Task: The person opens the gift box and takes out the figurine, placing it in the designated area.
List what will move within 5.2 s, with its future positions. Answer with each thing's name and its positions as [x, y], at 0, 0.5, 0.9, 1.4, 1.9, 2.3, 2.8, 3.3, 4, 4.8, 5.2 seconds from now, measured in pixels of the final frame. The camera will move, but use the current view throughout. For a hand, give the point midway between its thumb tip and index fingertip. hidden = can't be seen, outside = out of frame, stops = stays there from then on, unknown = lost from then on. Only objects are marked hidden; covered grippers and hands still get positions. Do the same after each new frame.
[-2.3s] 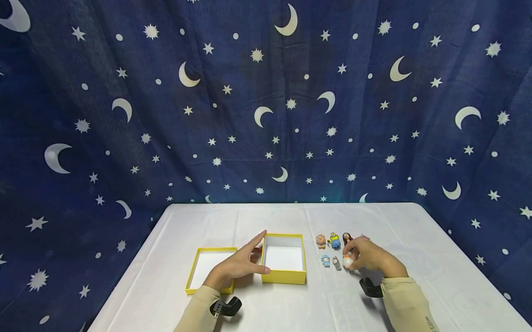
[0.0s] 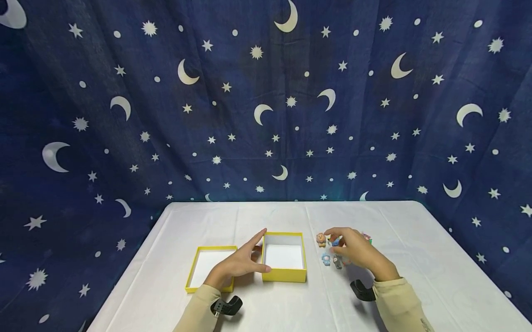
small gray and white figurine: hidden hidden hidden hidden hidden hidden hidden [276, 259] [274, 250] [290, 238] [295, 233]
right hand: [329, 244] [315, 242] [307, 247] [290, 253] [283, 266] [282, 270] [282, 270] [279, 265] [276, 253] [290, 237] [297, 232]

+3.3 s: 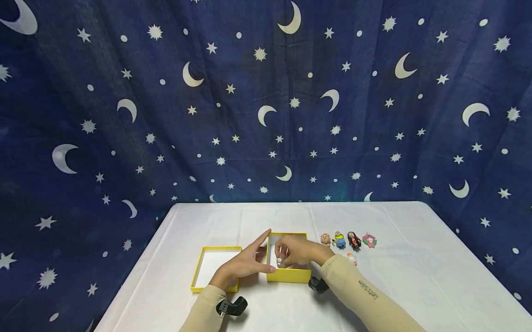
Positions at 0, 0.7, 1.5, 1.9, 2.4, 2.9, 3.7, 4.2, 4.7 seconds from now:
small gray and white figurine: [280, 259] [279, 250] [294, 238] [299, 234] [309, 231] [318, 226] [333, 221] [339, 226] [340, 227]
right hand: [283, 265] [280, 254] [294, 238] [301, 232] [308, 232] [318, 226] [334, 221] [340, 226] [342, 227]

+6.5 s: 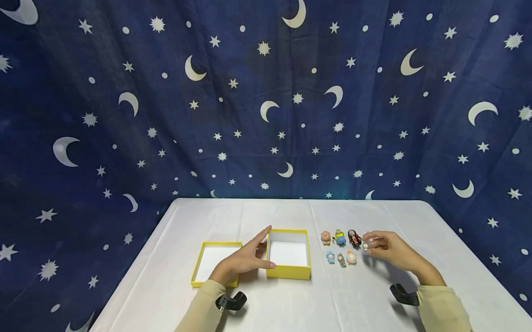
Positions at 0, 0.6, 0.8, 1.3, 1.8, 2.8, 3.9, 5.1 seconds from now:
small gray and white figurine: [365, 247] [365, 255] [365, 256] stops
right hand: [368, 247] [368, 256] [369, 257] [368, 259] [365, 261] [365, 261] [366, 261] [372, 244]

